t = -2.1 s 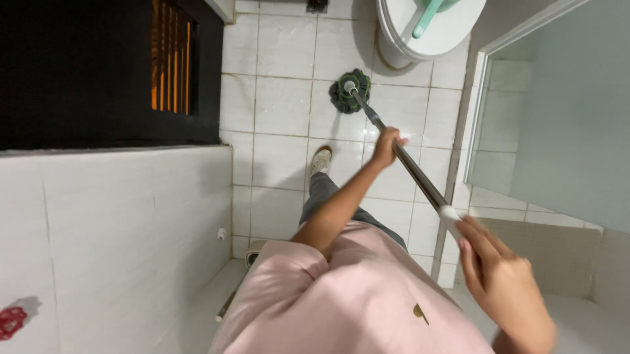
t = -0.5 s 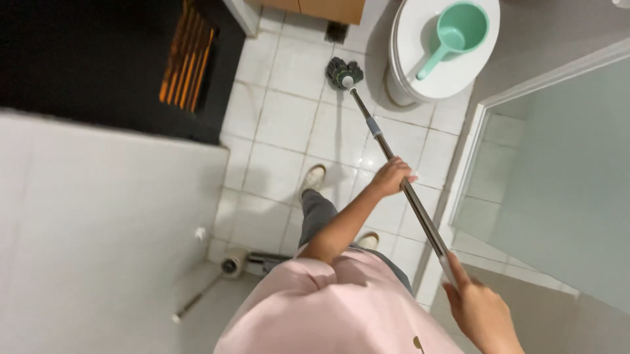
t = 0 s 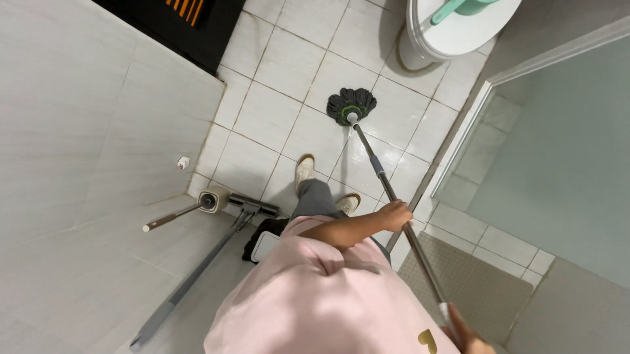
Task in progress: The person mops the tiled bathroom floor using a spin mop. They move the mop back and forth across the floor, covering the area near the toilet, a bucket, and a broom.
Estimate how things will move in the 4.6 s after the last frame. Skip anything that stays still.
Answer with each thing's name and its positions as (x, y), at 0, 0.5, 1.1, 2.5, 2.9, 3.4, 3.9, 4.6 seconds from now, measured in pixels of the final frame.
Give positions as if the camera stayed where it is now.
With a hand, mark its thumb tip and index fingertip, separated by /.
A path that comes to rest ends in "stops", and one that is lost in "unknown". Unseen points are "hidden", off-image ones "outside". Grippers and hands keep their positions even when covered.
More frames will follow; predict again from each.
spin mop with steel handle and gray-green head: (390, 192) (356, 128) (303, 63) (201, 216) (248, 163) (301, 67) (221, 101) (174, 171)
left hand: (409, 225)/(403, 224) (346, 173)/(341, 153) (309, 123)/(303, 95) outside/(116, 348) (183, 251)/(202, 249) (272, 119)/(277, 123) (118, 239)/(141, 241) (93, 272)/(111, 286)
right hand: (453, 321)/(456, 311) (370, 209)/(377, 190) (295, 116)/(304, 111) (238, 205)/(227, 206) (258, 182)/(251, 175) (308, 101)/(309, 88) (228, 145)/(231, 142) (193, 207)/(182, 207)

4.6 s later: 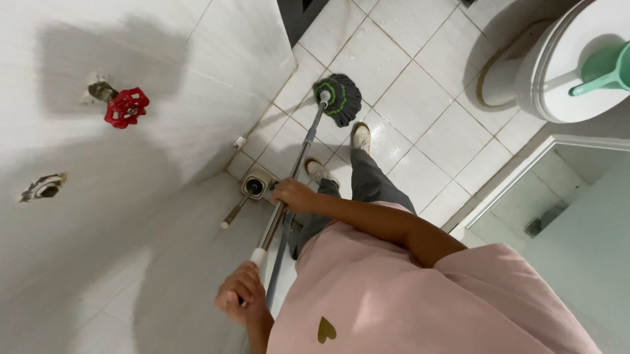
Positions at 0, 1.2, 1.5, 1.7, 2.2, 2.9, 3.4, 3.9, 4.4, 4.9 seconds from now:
spin mop with steel handle and gray-green head: (293, 175) (422, 50) (345, 98) (294, 149) (283, 143) (386, 49) (423, 12) (316, 65) (313, 46) (365, 7)
left hand: (236, 291)/(248, 305) (352, 126)/(353, 138) (231, 205)/(207, 208) unknown
right hand: (286, 207)/(278, 206) (388, 82)/(396, 76) (304, 154)/(293, 152) (245, 192)/(267, 188) (267, 179)/(267, 181) (365, 83)/(356, 77) (379, 67)/(375, 64) (291, 122)/(296, 125) (292, 86)/(290, 89) (331, 44)/(334, 48)

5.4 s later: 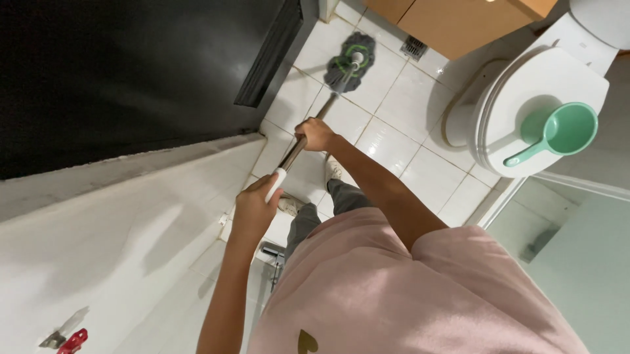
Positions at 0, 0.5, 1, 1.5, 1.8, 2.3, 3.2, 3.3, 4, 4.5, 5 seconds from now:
spin mop with steel handle and gray-green head: (315, 122) (358, 121) (327, 191) (351, 252) (388, 273) (424, 294) (415, 171) (427, 182) outside (441, 318) (436, 237)
left hand: (286, 190)/(280, 172) (321, 200)/(322, 181) (279, 303)/(270, 302) outside outside outside (402, 249)/(397, 244) (388, 210)/(400, 210) (472, 330)/(450, 322) (447, 319)/(432, 314) (419, 233)/(429, 221)
right hand: (298, 140)/(302, 142) (332, 142)/(343, 141) (299, 197)/(311, 200) (329, 233)/(337, 243) (363, 247)/(367, 255) (399, 322)/(409, 311) (387, 185)/(387, 182) (413, 204)/(411, 203) outside outside (456, 337)/(452, 309)

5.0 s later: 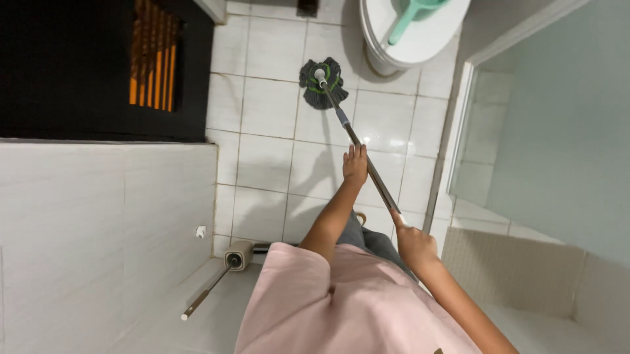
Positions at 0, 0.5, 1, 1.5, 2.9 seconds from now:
spin mop with steel handle and gray-green head: (362, 153) (370, 142) (485, 221) (478, 225) (415, 225)
left hand: (362, 164)/(365, 147) (386, 167)/(390, 150) (533, 258)/(537, 253) (477, 235)/(474, 216) (425, 227)/(415, 221)
right hand: (406, 239)/(394, 212) (429, 236)/(418, 205) outside/(624, 315) (587, 336)/(574, 300) (477, 330)/(464, 302)

